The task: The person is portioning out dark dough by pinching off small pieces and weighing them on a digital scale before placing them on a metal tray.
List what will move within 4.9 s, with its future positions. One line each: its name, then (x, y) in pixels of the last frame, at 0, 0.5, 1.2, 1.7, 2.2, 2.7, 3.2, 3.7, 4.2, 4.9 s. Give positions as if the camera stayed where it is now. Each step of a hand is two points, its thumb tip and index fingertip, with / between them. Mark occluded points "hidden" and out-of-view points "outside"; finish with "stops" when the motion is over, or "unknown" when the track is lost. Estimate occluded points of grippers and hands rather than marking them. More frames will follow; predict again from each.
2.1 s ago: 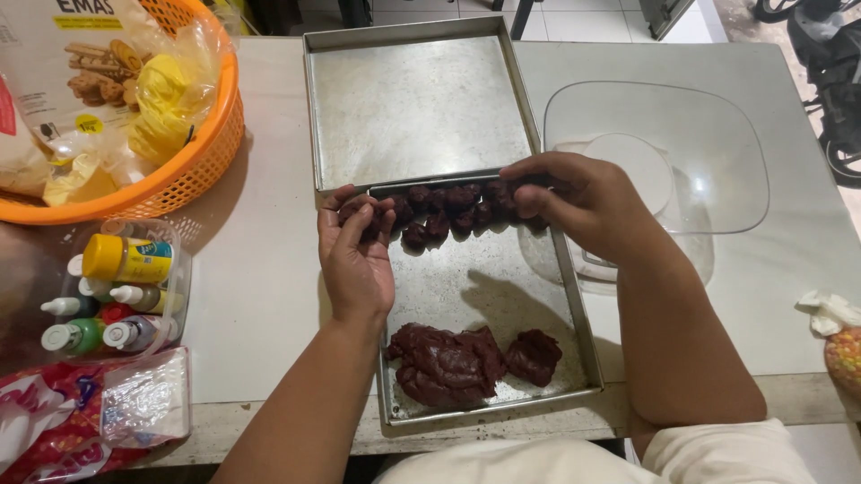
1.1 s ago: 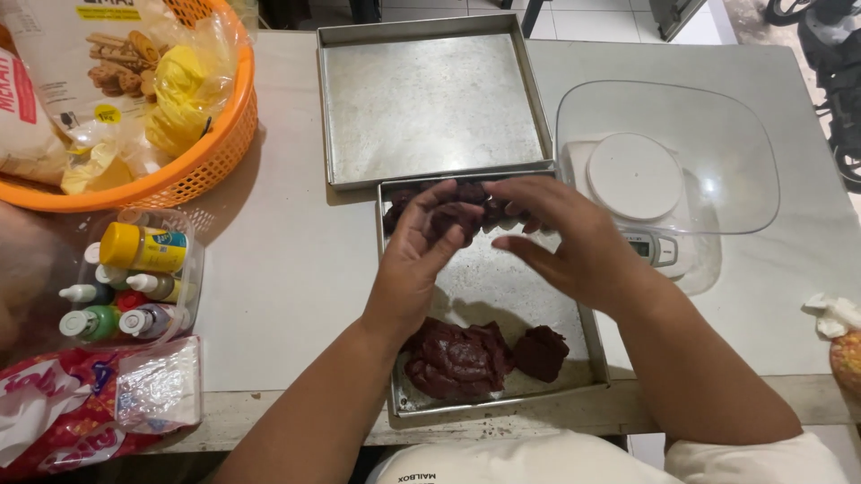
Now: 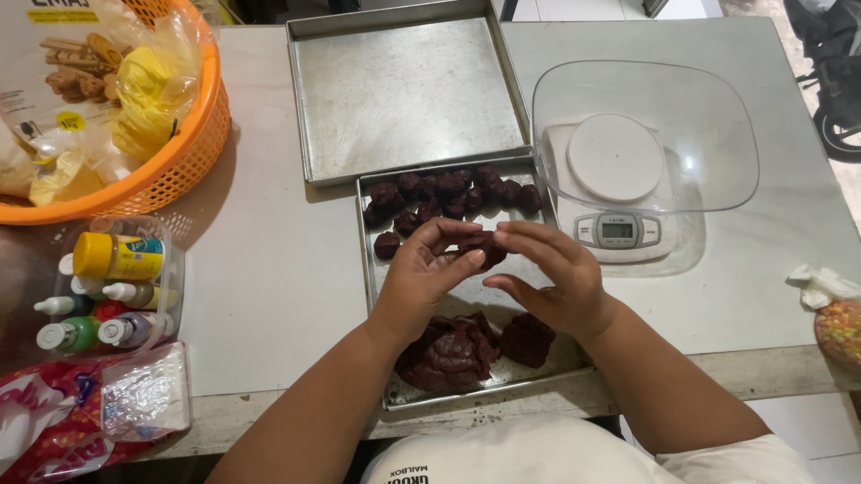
small dark dough piece: (467, 250) (464, 262) (466, 253) (468, 251) (467, 242) (467, 241) (469, 243) (486, 257) (468, 259) (469, 249)
dark dough ball: hidden hidden (523, 245) (639, 161) (628, 175) stops
left hand: (481, 253)/(476, 228) (490, 263)/(485, 240) (466, 247)/(472, 229) (467, 249)/(475, 232) (457, 238)/(469, 224) (453, 234)/(473, 222) (454, 235)/(474, 224) (481, 252)/(490, 228) (491, 266)/(487, 249) (468, 251)/(467, 239)
right hand: (487, 270)/(493, 235) (484, 272)/(484, 246) (539, 239)/(522, 219) (638, 164)/(642, 145) outside (808, 115)/(796, 105) (776, 114)/(780, 104) (495, 265)/(493, 239) (493, 266)/(486, 268) (656, 166)/(641, 158)

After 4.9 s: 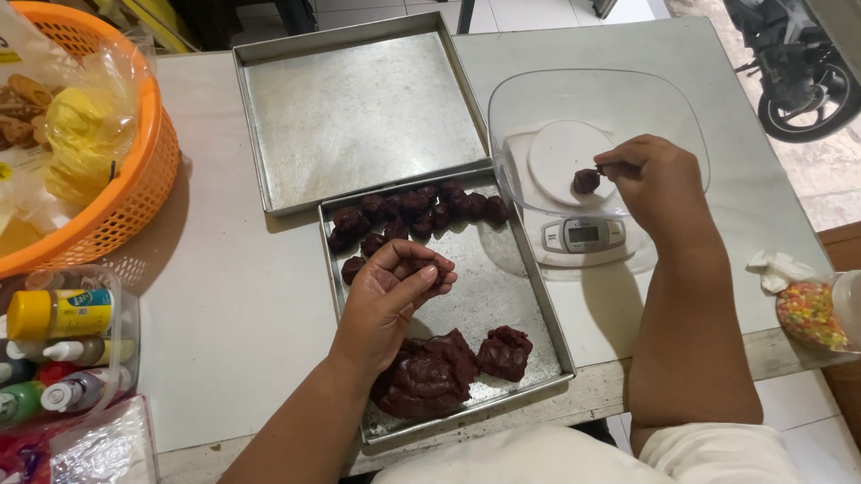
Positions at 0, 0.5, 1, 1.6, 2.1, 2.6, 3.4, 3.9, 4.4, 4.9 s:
small dark dough piece: (433, 272) (417, 263) (424, 266) (424, 267) (430, 263) (433, 280) (438, 275) (436, 272) (433, 272) (410, 257)
dark dough ball: (585, 180) (585, 180) (585, 180) (585, 180) (585, 180) (585, 180) (585, 180) (587, 181) (612, 167) (521, 223)
left hand: (432, 273)/(431, 261) (418, 263)/(417, 248) (419, 264)/(422, 251) (419, 264)/(424, 253) (428, 264)/(433, 247) (455, 285)/(451, 259) (435, 272)/(435, 260) (432, 271)/(432, 257) (428, 266)/(426, 252) (404, 249)/(401, 235)
right hand: (613, 170)/(598, 163) (690, 123)/(684, 108) (710, 122)/(709, 104) (682, 130)/(677, 110) (602, 154)/(597, 147) (462, 275)/(456, 267) (604, 174)/(605, 169) (598, 178)/(601, 161) (615, 175)/(616, 150) (553, 206)/(522, 189)

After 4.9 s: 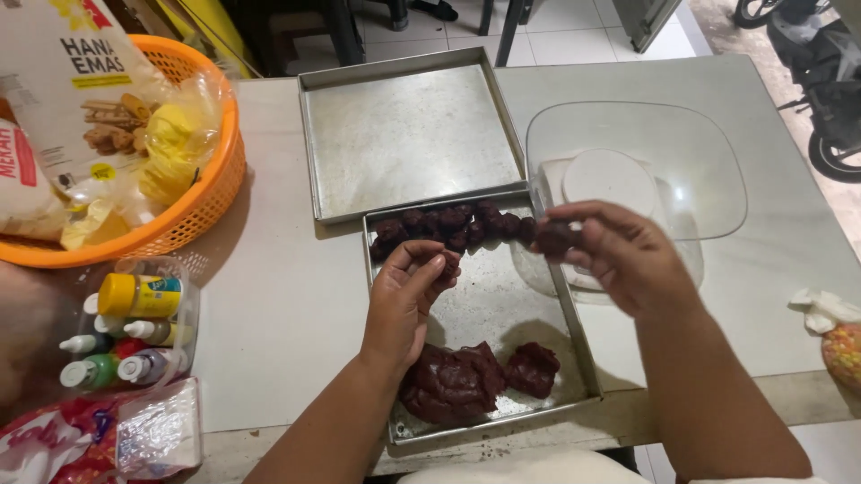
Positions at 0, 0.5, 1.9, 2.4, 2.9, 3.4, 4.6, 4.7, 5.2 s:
dark dough ball: (553, 239) (501, 282) (500, 285) (499, 279) (498, 282) (501, 282) (499, 287) (499, 290) hidden
right hand: (584, 226)/(555, 209) (504, 284)/(487, 265) (498, 291)/(486, 285) (498, 285)/(482, 265) (504, 275)/(482, 271) (495, 294)/(487, 279) (493, 292)/(481, 269) (492, 295)/(481, 276) (517, 284)/(502, 273)

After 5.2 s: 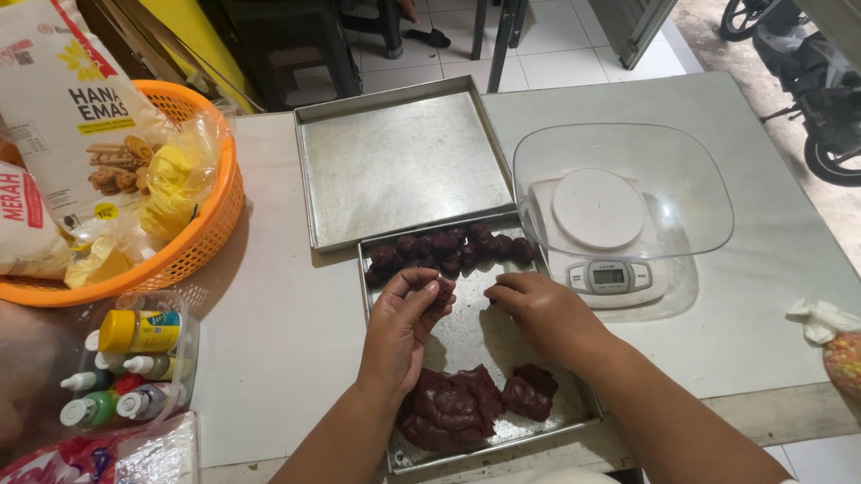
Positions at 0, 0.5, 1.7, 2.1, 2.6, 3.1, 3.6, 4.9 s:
medium dark dough lump: (529, 393) (529, 393) (529, 393) (525, 396) (517, 396) (551, 357) (577, 322) (467, 325)
left hand: (432, 285)/(434, 273) (438, 289)/(439, 276) (518, 403)/(515, 339) (500, 451)/(495, 375) (507, 454)/(492, 376) (506, 430)/(490, 385) (466, 293)/(482, 265) (460, 286)/(493, 291)
right hand: (508, 306)/(493, 295) (526, 308)/(506, 293) (542, 386)/(514, 352) (521, 431)/(504, 357) (512, 421)/(501, 379) (559, 357)/(534, 344) (530, 322)/(546, 327) (468, 333)/(459, 311)

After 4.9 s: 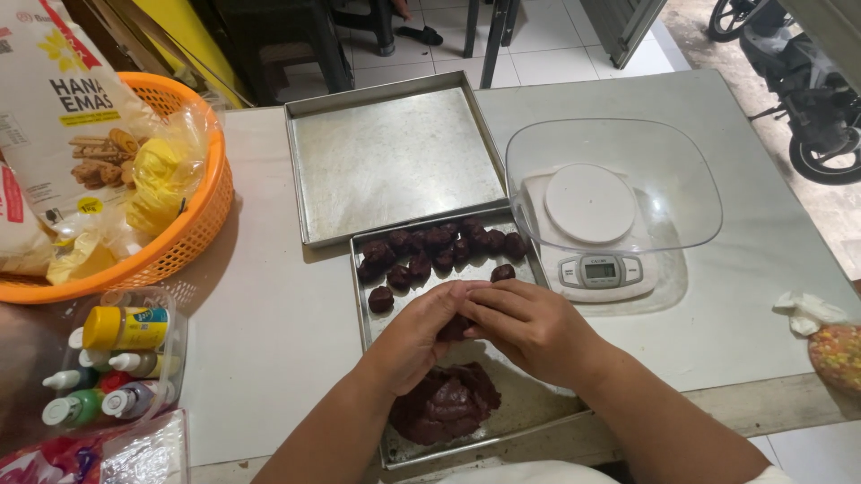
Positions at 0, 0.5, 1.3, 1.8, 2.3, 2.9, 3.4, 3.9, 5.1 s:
medium dark dough lump: (461, 320) (474, 313) (479, 312) (475, 309) (470, 307) (466, 318) (421, 284) (431, 283) (465, 320)
dark dough ball: hidden hidden hidden hidden hidden hidden (479, 283) (471, 279) (503, 275)
left hand: (455, 281)/(487, 286) (474, 297)/(486, 274) (497, 324)/(489, 266) (480, 304)/(484, 276) (485, 309)/(481, 277) (490, 322)/(483, 296) (415, 273)/(417, 253) (428, 274)/(432, 252) (467, 304)/(471, 265)
right hand: (463, 328)/(454, 306) (472, 336)/(460, 287) (490, 324)/(482, 290) (481, 333)/(472, 284) (485, 337)/(475, 280) (488, 325)/(482, 312) (483, 291)/(471, 270) (475, 288)/(465, 266) (512, 280)/(502, 248)

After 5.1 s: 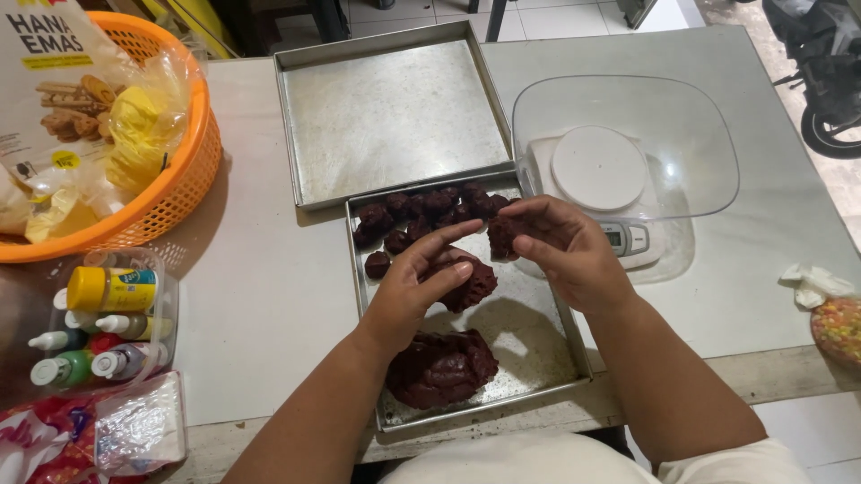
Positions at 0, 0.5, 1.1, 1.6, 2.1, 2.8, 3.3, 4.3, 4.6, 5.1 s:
medium dark dough lump: (465, 282) (471, 295) (445, 266) (444, 265) (444, 264) (448, 266) stops
dark dough ball: (506, 237) (503, 237) (522, 236) (630, 168) (646, 146) (591, 181) stops
left hand: (468, 266)/(473, 226) (479, 282)/(487, 237) (435, 249)/(455, 221) (432, 246)/(450, 226) (440, 244)/(453, 229) stops
right hand: (516, 242)/(506, 208) (510, 229)/(498, 210) (556, 210)/(512, 218) (633, 177)/(627, 148) (629, 142)/(632, 127) (744, 84)/(742, 80) (717, 100)/(728, 75) (640, 176)/(624, 167) (619, 200)/(605, 160) (608, 189)/(597, 171)

